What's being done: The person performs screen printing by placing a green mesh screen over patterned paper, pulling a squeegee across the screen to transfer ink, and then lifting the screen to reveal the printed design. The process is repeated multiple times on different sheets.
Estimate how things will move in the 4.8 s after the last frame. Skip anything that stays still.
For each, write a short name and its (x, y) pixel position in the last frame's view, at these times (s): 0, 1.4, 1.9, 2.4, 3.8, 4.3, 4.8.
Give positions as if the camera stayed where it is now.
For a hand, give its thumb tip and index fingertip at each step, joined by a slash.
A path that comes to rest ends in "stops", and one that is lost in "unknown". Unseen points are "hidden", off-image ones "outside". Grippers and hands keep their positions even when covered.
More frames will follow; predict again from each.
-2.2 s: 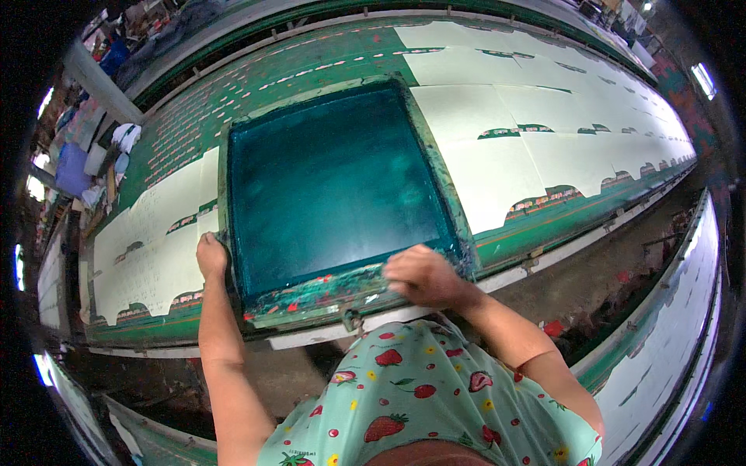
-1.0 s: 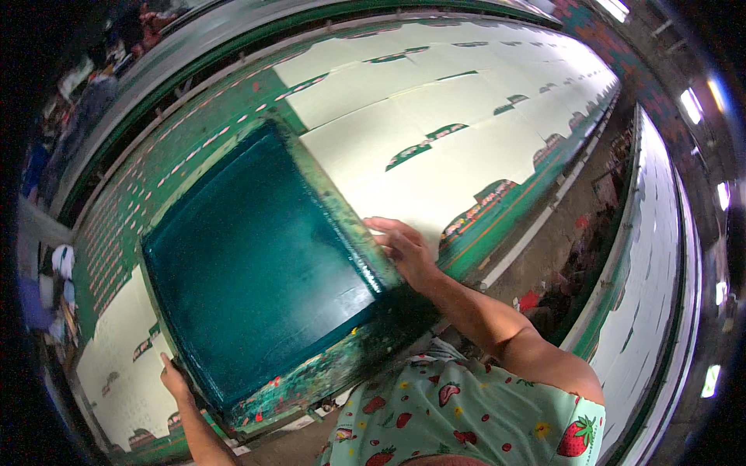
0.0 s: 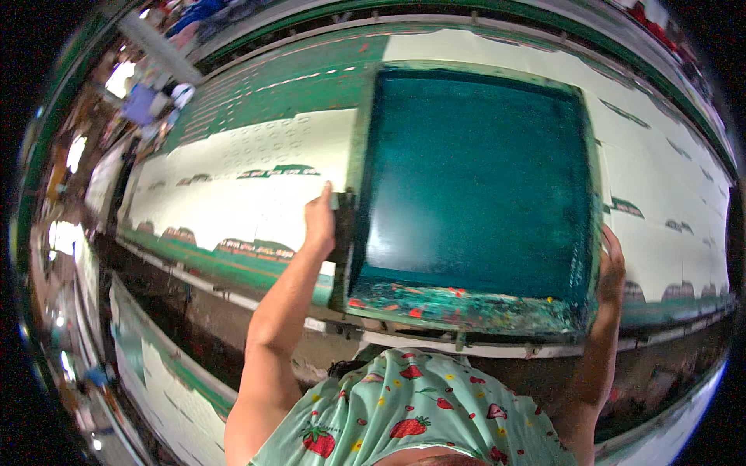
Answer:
green mesh printing screen: (478, 192) (489, 212) stops
long paint-stained squeegee: (464, 309) (475, 304) (479, 300) (484, 307) (495, 130) (496, 120) (494, 123)
left hand: (326, 185)/(338, 199) (375, 199)/(376, 219) (379, 197)/(381, 210) (376, 197)/(379, 209) (367, 212)/(368, 216) stops
right hand: (601, 243)/(605, 225) (509, 321)/(502, 306) (504, 306)/(492, 289) (491, 312)/(481, 295) (499, 137)/(487, 124) (502, 128)/(489, 113) (501, 126)/(488, 115)

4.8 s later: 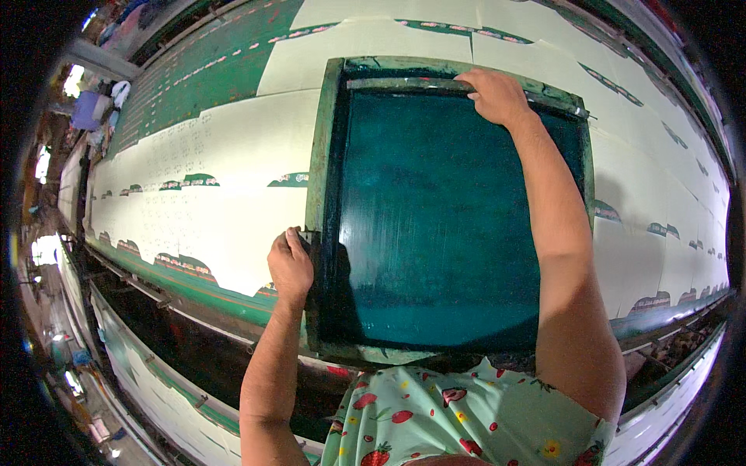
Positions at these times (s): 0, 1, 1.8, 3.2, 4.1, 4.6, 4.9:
green mesh printing screen: (457, 204) (457, 204) (457, 204) (520, 207) (654, 227) stops
long paint-stained squeegee: (469, 90) (450, 296) (467, 357) (524, 359) (648, 320) (646, 319) (645, 314)
left hand: (290, 228)/(296, 229) (301, 207)/(307, 203) (278, 202)/(279, 205) (285, 190)/(309, 211) (618, 224)/(611, 240) (631, 246)/(616, 259) (640, 243)/(619, 252)
right hand: (478, 94)/(459, 77) (460, 299)/(446, 281) (493, 348)/(499, 335) (651, 292)/(640, 260) (697, 279)/(692, 264) (696, 273)/(692, 258) (696, 272)/(691, 258)

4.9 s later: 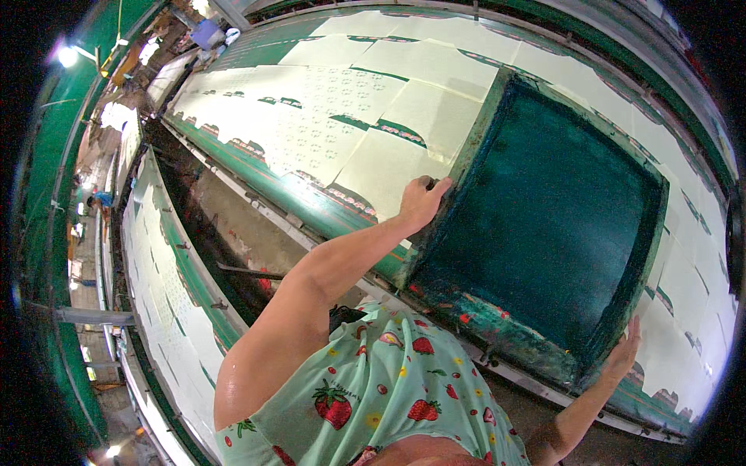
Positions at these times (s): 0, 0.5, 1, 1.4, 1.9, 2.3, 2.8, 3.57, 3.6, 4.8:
long paint-stained squeegee: (495, 326) (492, 318) (506, 319) (506, 319) (506, 319) (499, 322) (508, 310) (540, 255) (544, 245) (577, 149)
left hand: (447, 180)/(435, 195) (451, 194)/(437, 202) (278, 183)/(276, 170) (278, 180)/(278, 173) (292, 166)/(291, 164) (426, 179)/(420, 181) (438, 173)/(433, 184) (435, 183)/(431, 190) (434, 183)/(430, 189) (430, 185)/(426, 194)
right hand: (637, 335)/(637, 316) (612, 321)/(622, 306) (528, 287)/(531, 269) (476, 277)/(477, 256) (500, 336)/(507, 342) (510, 355)/(517, 340) (515, 324)/(514, 304) (546, 268)/(543, 246) (552, 256)/(548, 234) (583, 157)/(577, 142)

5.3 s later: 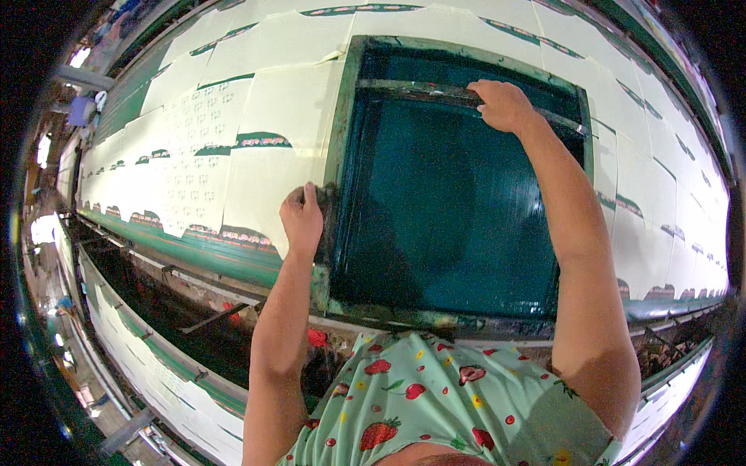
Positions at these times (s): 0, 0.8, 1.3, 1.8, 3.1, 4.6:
green mesh printing screen: (460, 181) (460, 181) (460, 181) (477, 180) (464, 186) (464, 186)
long paint-stained squeegee: (472, 98) (455, 287) (459, 306) (450, 295) (500, 239) (467, 230)
left hand: (309, 184)/(313, 195) (317, 168)/(319, 179) (301, 165)/(300, 173) (294, 171)/(288, 179) (317, 168)/(322, 179) (317, 169)/(321, 179)
right hand: (483, 108)/(471, 91) (466, 300)/(456, 281) (452, 335)/(455, 314) (569, 273)/(586, 249) (505, 263)/(513, 240) (473, 246)/(462, 226)

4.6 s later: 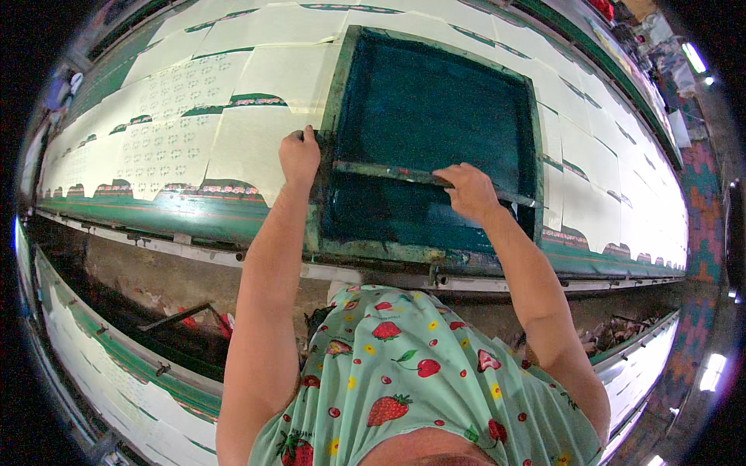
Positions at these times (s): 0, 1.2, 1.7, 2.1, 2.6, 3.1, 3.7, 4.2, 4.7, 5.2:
green mesh printing screen: (434, 142) (444, 148) (441, 147) (447, 142) (532, 160) (590, 185) (600, 190) (595, 194) (590, 201) (590, 201)
long paint-stained squeegee: (441, 181) (441, 244) (443, 253) (446, 251) (548, 250) (603, 261) (615, 265) (612, 264) (609, 263) (611, 257)
left hand: (310, 125)/(308, 139) (286, 124)/(277, 137) (274, 137)/(267, 147) (260, 128)/(259, 151) (408, 102)/(415, 120) (551, 164)/(548, 172) (581, 186)/(572, 187) (578, 189)/(566, 194) (574, 187)/(557, 192) (582, 190)/(565, 195)
right hand: (449, 191)/(437, 174) (529, 219)/(540, 197) (552, 211)/(543, 201) (583, 206)/(565, 183) (618, 210)/(609, 196) (643, 233)/(636, 222) (648, 236)/(640, 225) (641, 239)/(639, 231) (611, 273)/(610, 264) (614, 263)/(611, 252)

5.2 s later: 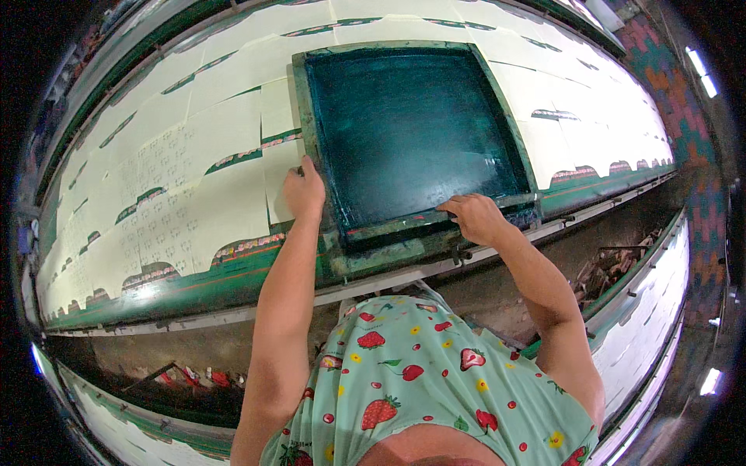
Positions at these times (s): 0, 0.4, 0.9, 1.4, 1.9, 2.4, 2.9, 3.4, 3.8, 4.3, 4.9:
long paint-stained squeegee: (443, 214) (440, 220) (407, 109) (395, 70) (392, 59) (398, 60) (421, 138) (444, 216) (453, 226) (448, 228) (462, 226)
left hand: (305, 155)/(302, 173) (309, 155)/(310, 167) (300, 163)/(304, 182) (296, 170)/(295, 187) (293, 175)/(294, 194) (291, 174)/(293, 187) (295, 166)/(294, 176) (294, 160)/(294, 168) (288, 163)/(284, 172) (274, 172)/(268, 185) (270, 179)/(267, 187)
right hand: (456, 221)/(440, 207) (452, 223)/(433, 207) (413, 114)/(396, 102) (396, 74)/(382, 65) (401, 63)/(386, 54) (401, 65)/(388, 58) (427, 145)/(414, 135) (445, 228)/(432, 212) (448, 249)/(442, 230) (520, 153)/(520, 129) (557, 142)/(533, 133)

